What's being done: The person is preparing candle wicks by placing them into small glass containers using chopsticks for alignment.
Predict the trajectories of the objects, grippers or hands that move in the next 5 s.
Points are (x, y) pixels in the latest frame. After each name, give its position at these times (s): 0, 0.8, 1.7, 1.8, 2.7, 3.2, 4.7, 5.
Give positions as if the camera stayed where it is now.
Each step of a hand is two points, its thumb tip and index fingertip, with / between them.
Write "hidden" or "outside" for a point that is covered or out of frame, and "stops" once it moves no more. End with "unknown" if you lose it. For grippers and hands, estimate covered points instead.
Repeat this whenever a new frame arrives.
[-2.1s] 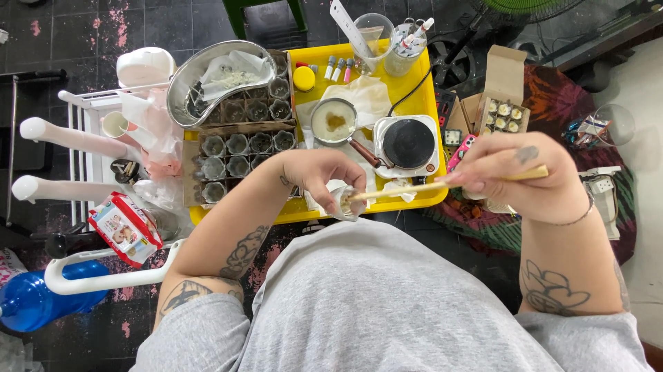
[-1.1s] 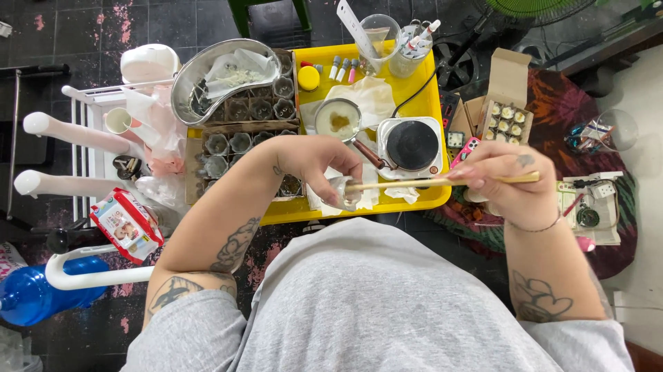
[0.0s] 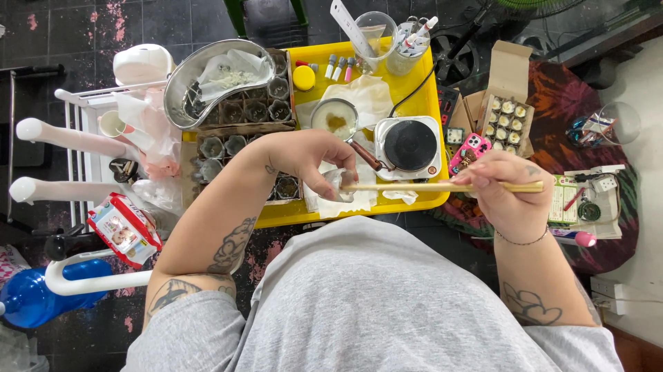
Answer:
pair of wooden chopsticks: (443, 187) (445, 181) (436, 192) (433, 190) (438, 180) (436, 173) (413, 176) (415, 177)
left hand: (331, 199)/(347, 182) (334, 196)/(350, 176) (333, 200)/(358, 195) (334, 185)/(358, 200) (335, 173)/(359, 178) (338, 193)/(355, 159) (325, 206)/(335, 180) (327, 204)/(335, 180)
right hand: (480, 178)/(478, 172) (475, 169)/(473, 173) (455, 223)/(438, 193) (451, 219)/(435, 198) (452, 184)/(446, 185) (450, 178)/(446, 175) (445, 167)/(432, 180) (444, 172)/(431, 182)

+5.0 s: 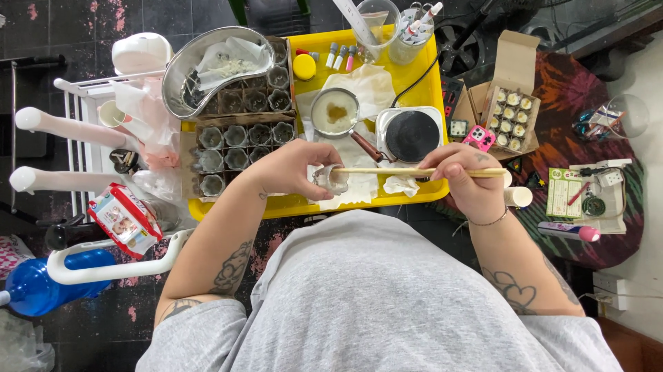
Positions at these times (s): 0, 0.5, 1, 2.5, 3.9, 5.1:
pair of wooden chopsticks: (420, 172) (415, 188) (418, 189) (414, 189) (423, 177) (419, 183)
left hand: (329, 198)/(337, 173) (332, 193)/(338, 169) (336, 193)/(339, 167) (333, 189)/(340, 155) (334, 192)/(336, 165) (326, 200)/(334, 173)
right hand: (449, 167)/(436, 177) (437, 187)/(428, 195) (436, 190)/(429, 195) (423, 197)/(423, 197) (452, 177)/(439, 181) (445, 178)/(435, 188)

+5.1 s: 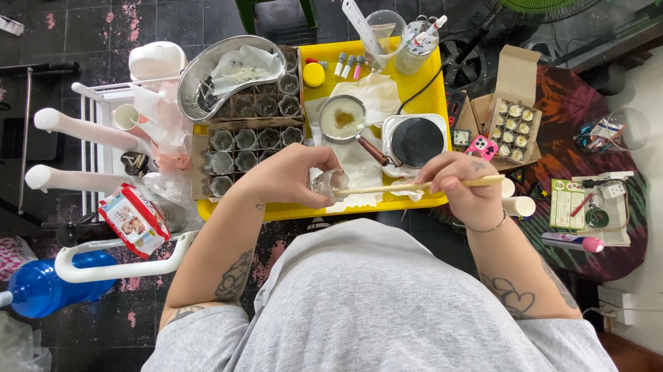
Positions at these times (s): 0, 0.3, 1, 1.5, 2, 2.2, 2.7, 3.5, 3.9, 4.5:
small faceted glass candle cup: (329, 185) (331, 186) (335, 209) (335, 210) (334, 207) (331, 203) (332, 198) (334, 193) (331, 190) (331, 176)
pair of wooden chopsticks: (420, 186) (422, 189) (437, 189) (441, 196) (440, 194) (438, 186) (432, 190) (439, 186) stops
left hand: (328, 203)/(335, 176) (329, 203)/(338, 176) (320, 214)/(349, 215) (322, 211)/(345, 215) (318, 211)/(345, 209) (316, 208)/(343, 203) (320, 209)/(344, 194) (325, 209)/(346, 186) (326, 207)/(344, 182) (332, 196)/(340, 165)
right hand: (446, 181)/(435, 191) (445, 185)/(436, 193) (465, 183)/(455, 192) (463, 197)/(452, 201) (463, 188)/(455, 197) (464, 176)/(456, 186) (454, 186)/(445, 193) (468, 177)/(456, 184) (469, 191)/(455, 195) (469, 193)/(453, 193)

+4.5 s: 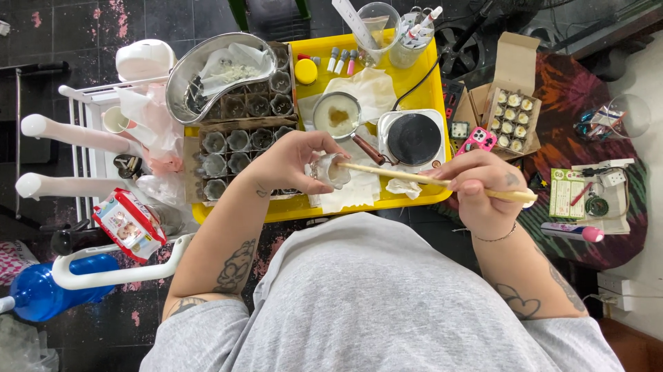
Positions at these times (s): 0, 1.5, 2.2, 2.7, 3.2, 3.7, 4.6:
small faceted glass candle cup: (330, 170) (342, 156) (334, 158) (336, 158) (334, 156) (342, 187) (344, 192)
pair of wooden chopsticks: (437, 181) (443, 177) (433, 176) (438, 172) (432, 182) (445, 163) (457, 168)
left hand: (331, 190)/(339, 159) (344, 176)/(345, 142) (335, 178)/(339, 145) (336, 180)/(339, 144) (338, 178)/(339, 143) (336, 203)/(355, 182) (334, 187)/(360, 192)
right hand: (469, 185)/(453, 185) (467, 181)/(458, 180) (460, 179)/(447, 177) (470, 173)/(452, 175) (465, 181)/(449, 187) (490, 147)/(464, 158) (480, 161)/(470, 169)

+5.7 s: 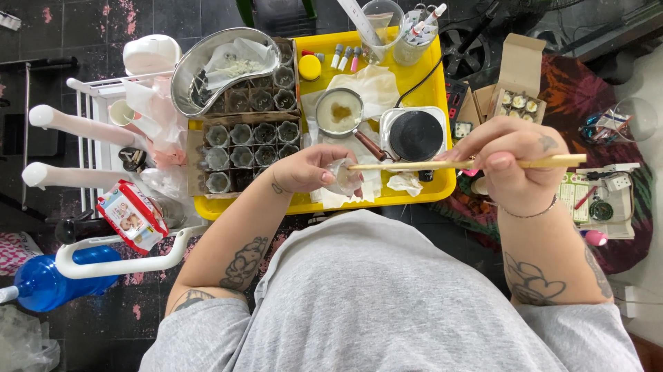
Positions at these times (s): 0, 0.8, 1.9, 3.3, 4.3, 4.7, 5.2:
small faceted glass candle cup: (343, 177) (343, 170) (336, 136) (340, 116) (350, 106) stops
pair of wooden chopsticks: (465, 164) (446, 171) (436, 144) (438, 96) (418, 104) (421, 102) (421, 97)
left hand: (328, 180)/(355, 173) (337, 187)/(350, 160) (338, 158)/(348, 124) (341, 133)/(340, 103) (343, 125)/(345, 94) stops
right hand: (493, 157)/(476, 166) (465, 170)/(457, 175) (455, 130)/(446, 144) (471, 71)/(457, 86) (445, 84)/(429, 101) (442, 80)/(431, 97) (445, 73)/(433, 91)

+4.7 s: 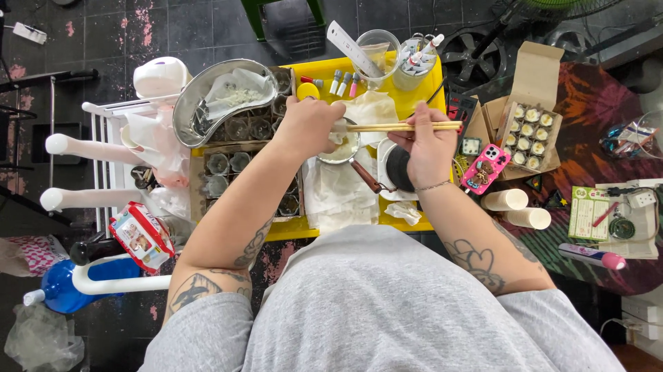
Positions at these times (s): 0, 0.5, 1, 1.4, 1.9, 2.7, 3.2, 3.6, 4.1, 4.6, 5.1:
small faceted glass candle cup: (338, 131) (334, 129) (329, 127) (331, 129) (332, 130) (327, 135) (308, 147) (286, 174) (257, 186) (246, 203) (253, 209)
pair of wooden chopsticks: (404, 127) (403, 122) (401, 121) (399, 125) (399, 127) (391, 141) (365, 150) (380, 141) (349, 156) (364, 150) (375, 154)
left hand: (330, 150)/(335, 122) (327, 148)/(333, 119) (328, 148)/(330, 117) (326, 148)/(331, 117) (325, 151)/(334, 120) (322, 153)/(329, 125) (315, 165)/(312, 136) (292, 190)/(284, 163) (266, 198)/(253, 175) (256, 215)/(240, 189) (266, 216)/(244, 201)
right hand: (424, 106)/(414, 122) (426, 100)/(416, 117) (427, 101)/(415, 116) (424, 105)/(414, 120) (419, 108)/(408, 118) (392, 129)/(392, 134) (360, 143)/(366, 149) (378, 130)/(382, 137) (347, 145)/(356, 153) (357, 148)/(364, 147) (367, 156)/(375, 152)

